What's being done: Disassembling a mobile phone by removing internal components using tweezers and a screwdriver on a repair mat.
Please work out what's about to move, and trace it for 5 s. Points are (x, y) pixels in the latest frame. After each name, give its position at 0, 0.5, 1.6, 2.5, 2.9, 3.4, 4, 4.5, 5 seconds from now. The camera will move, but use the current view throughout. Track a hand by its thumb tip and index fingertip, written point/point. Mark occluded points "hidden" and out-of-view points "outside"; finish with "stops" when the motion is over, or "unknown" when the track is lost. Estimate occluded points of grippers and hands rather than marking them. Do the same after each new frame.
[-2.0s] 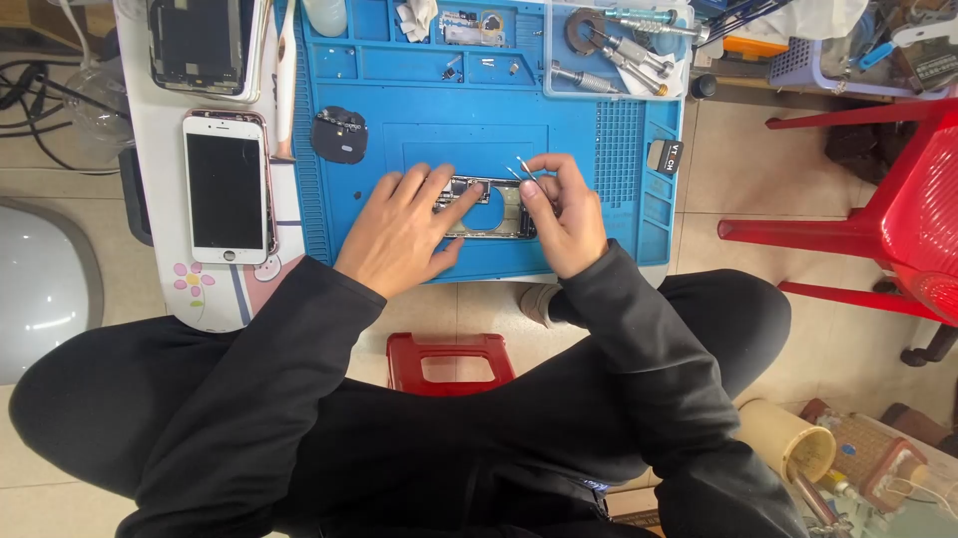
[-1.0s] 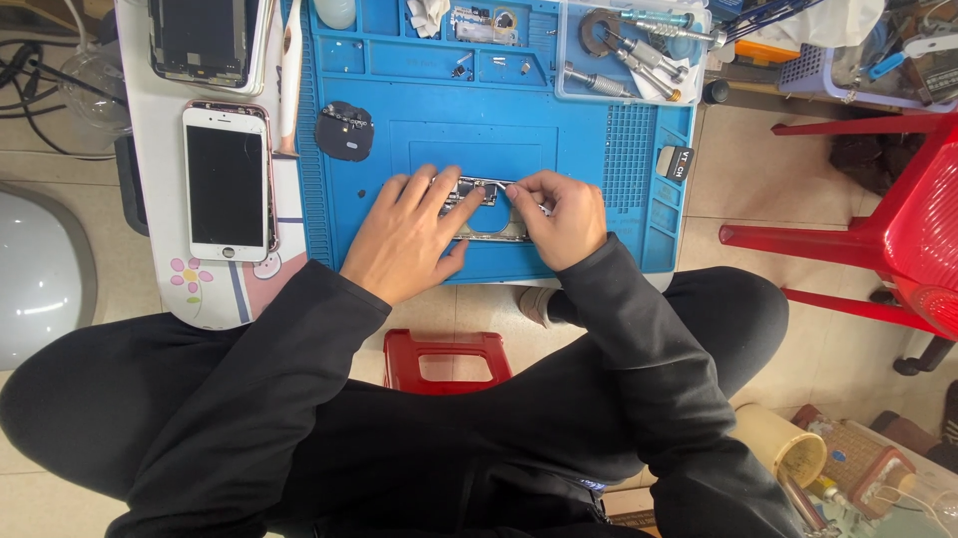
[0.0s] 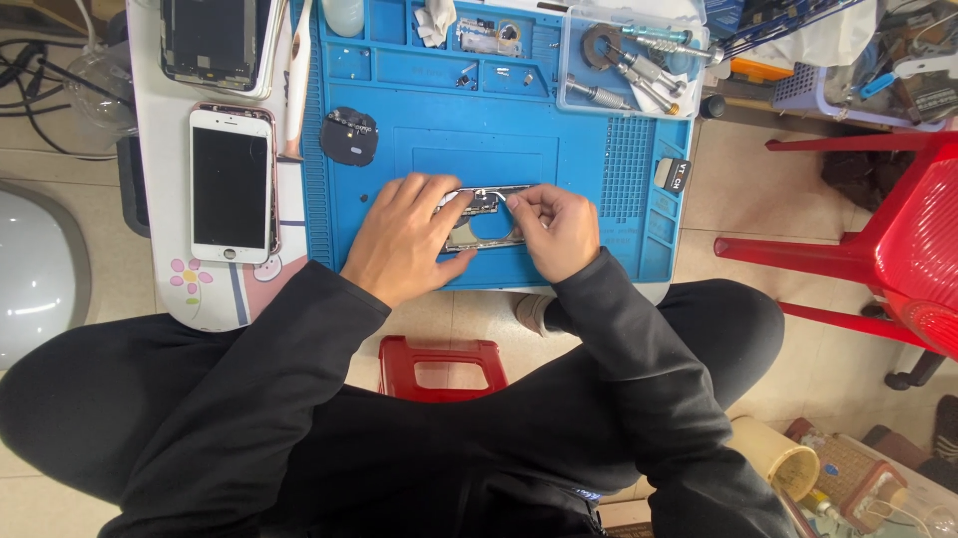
curved metal tweezers: (527, 211) (527, 212) (527, 215) (527, 215) (527, 216) (526, 215) (534, 206) (629, 197) (621, 207)
right hand: (516, 200)/(513, 209) (515, 202)/(511, 209) (519, 204)/(515, 211) (520, 204)/(516, 209) (519, 207)/(515, 212) (516, 206)/(512, 211) (524, 201)/(519, 202) (614, 192)/(624, 167) (603, 198)/(601, 193)

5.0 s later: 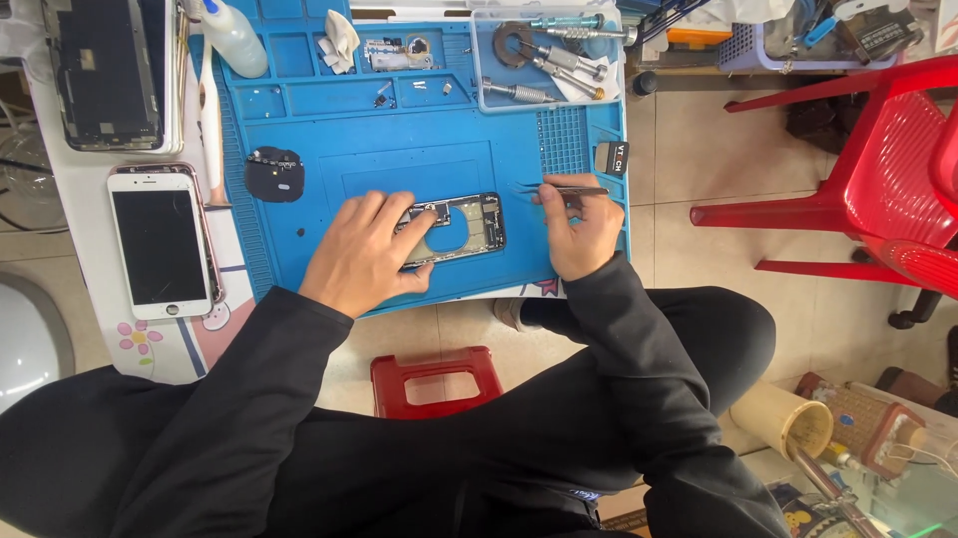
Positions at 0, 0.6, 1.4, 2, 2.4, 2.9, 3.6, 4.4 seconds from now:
curved metal tweezers: (566, 190) (553, 190) (514, 204) (517, 187) (525, 195) (516, 212) (498, 252) (503, 254)
left hand: (434, 256)/(425, 214) (431, 256)/(430, 208) (428, 232)/(429, 220) (428, 219)/(431, 225) (426, 216)/(428, 222) (420, 218)/(420, 222) (430, 226)/(425, 224) (434, 227)/(431, 227)
right hand: (547, 184)/(545, 178) (536, 183)/(532, 187) (496, 198)/(491, 207) (507, 184)/(496, 197) (493, 198)/(501, 190) (477, 211)/(476, 207) (462, 236)/(457, 238) (466, 237)/(462, 243)

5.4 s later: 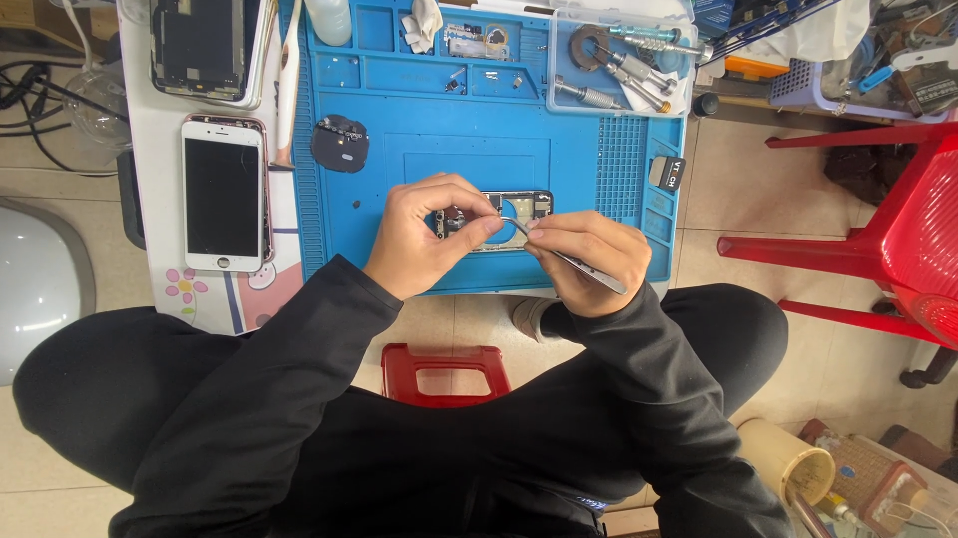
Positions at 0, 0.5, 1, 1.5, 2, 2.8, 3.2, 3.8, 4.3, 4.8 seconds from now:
curved metal tweezers: (566, 256) (570, 256) (568, 260) (565, 261) (561, 264) (561, 204) (546, 206) (543, 193) (542, 187) (540, 185)
left hand: (498, 221)/(497, 221) (492, 219)/(491, 221) (495, 228)/(491, 228) (497, 225)/(497, 225) (494, 229)/(493, 229) (489, 229)/(492, 203) (490, 235)/(491, 208) (495, 244)/(492, 205) (508, 266)/(493, 202) (507, 267)/(494, 202)
right hand: (530, 235)/(525, 240) (532, 235)/(530, 240) (533, 240)/(529, 242) (531, 240)/(527, 245) (526, 246)/(522, 251) (532, 196)/(532, 194) (514, 202)/(511, 199) (514, 197)/(511, 195) stops

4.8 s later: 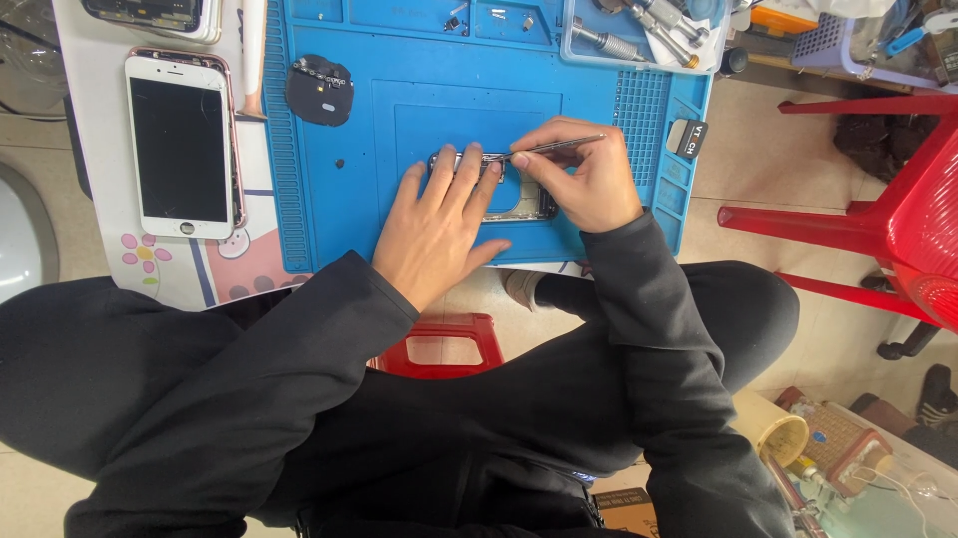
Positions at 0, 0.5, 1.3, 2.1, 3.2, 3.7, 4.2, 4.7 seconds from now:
curved metal tweezers: (549, 146) (548, 146) (554, 144) (602, 167) (577, 188) (577, 188) (577, 188) hidden
silver precision screwdriver: (668, 15) (668, 15) (668, 15) (668, 15) (668, 15) (725, 5) (616, 102) (545, 132)
left hand: (507, 236)/(496, 164) (506, 236)/(496, 166) (501, 234)/(495, 165) (494, 218)/(495, 164) stops
right hand: (517, 157)/(513, 150) (515, 157)/(511, 149) (517, 155)/(515, 148) (587, 148)/(582, 142) (690, 29)/(692, 33) (724, 36)/(735, 12) (591, 99)/(609, 97) (523, 135)/(529, 123)

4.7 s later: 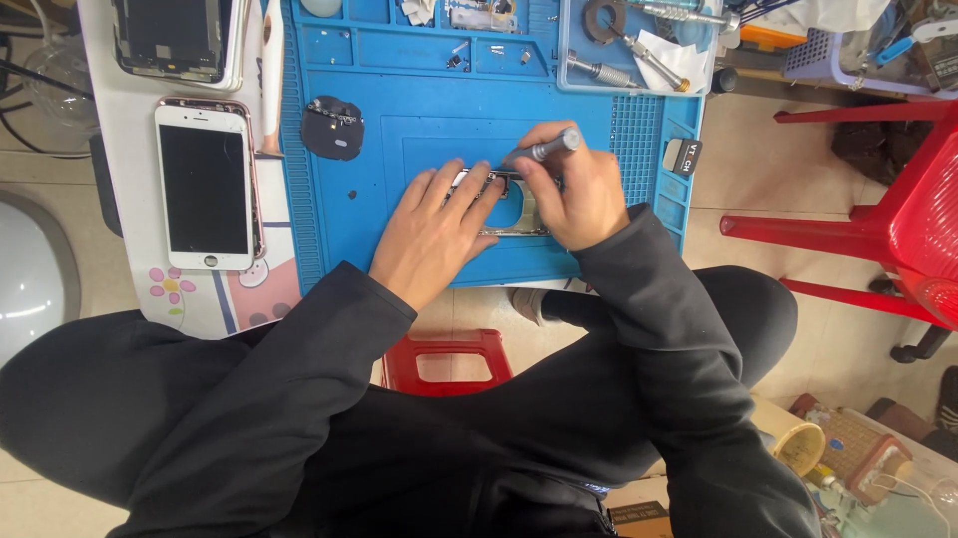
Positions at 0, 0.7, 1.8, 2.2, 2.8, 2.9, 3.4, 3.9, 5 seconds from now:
silver precision screwdriver: (540, 151) (530, 154) (489, 161) (488, 159) (487, 159) (488, 158) (490, 166) (487, 159) (477, 165)
right hand: (520, 155)/(525, 144) (506, 163)/(509, 151) (498, 149)/(487, 147) (492, 146)/(486, 141) (496, 144)/(481, 132) (489, 146)/(486, 136) (502, 145)/(481, 130) (486, 148)/(485, 138) (485, 158)/(467, 144)

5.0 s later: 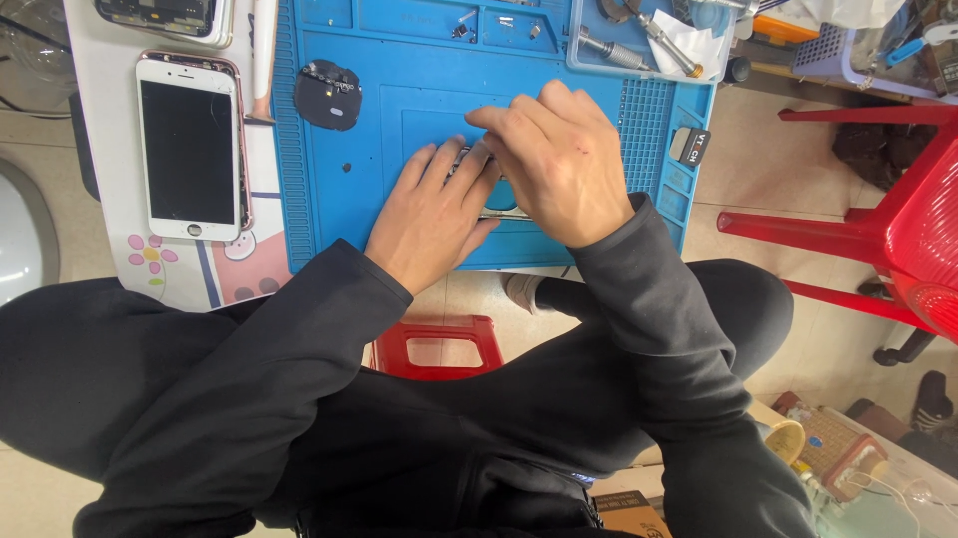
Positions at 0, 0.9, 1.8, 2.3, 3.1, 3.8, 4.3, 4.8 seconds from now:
opened phone chassis: (494, 187) (494, 187) (494, 187) (494, 187) (496, 183) (532, 230) (524, 258) (521, 263)
silver precision screwdriver: (488, 140) (680, 41) (667, 41) (672, 35) (706, 54) (706, 54) (706, 54) hidden
left hand: (496, 219)/(491, 158) (492, 219)/(494, 147) (495, 219)/(494, 165) (496, 220)/(495, 166) (488, 217)/(502, 142) (533, 281)/(526, 168) (530, 308)/(514, 179) (529, 318)/(516, 187)
right hand: (494, 135)/(477, 119) (683, 61)/(686, 35) (671, 55)/(672, 34) (671, 61)/(668, 41) (612, 119)/(612, 102) (586, 216)/(559, 217) (578, 240)/(542, 249) (575, 246)/(538, 258)

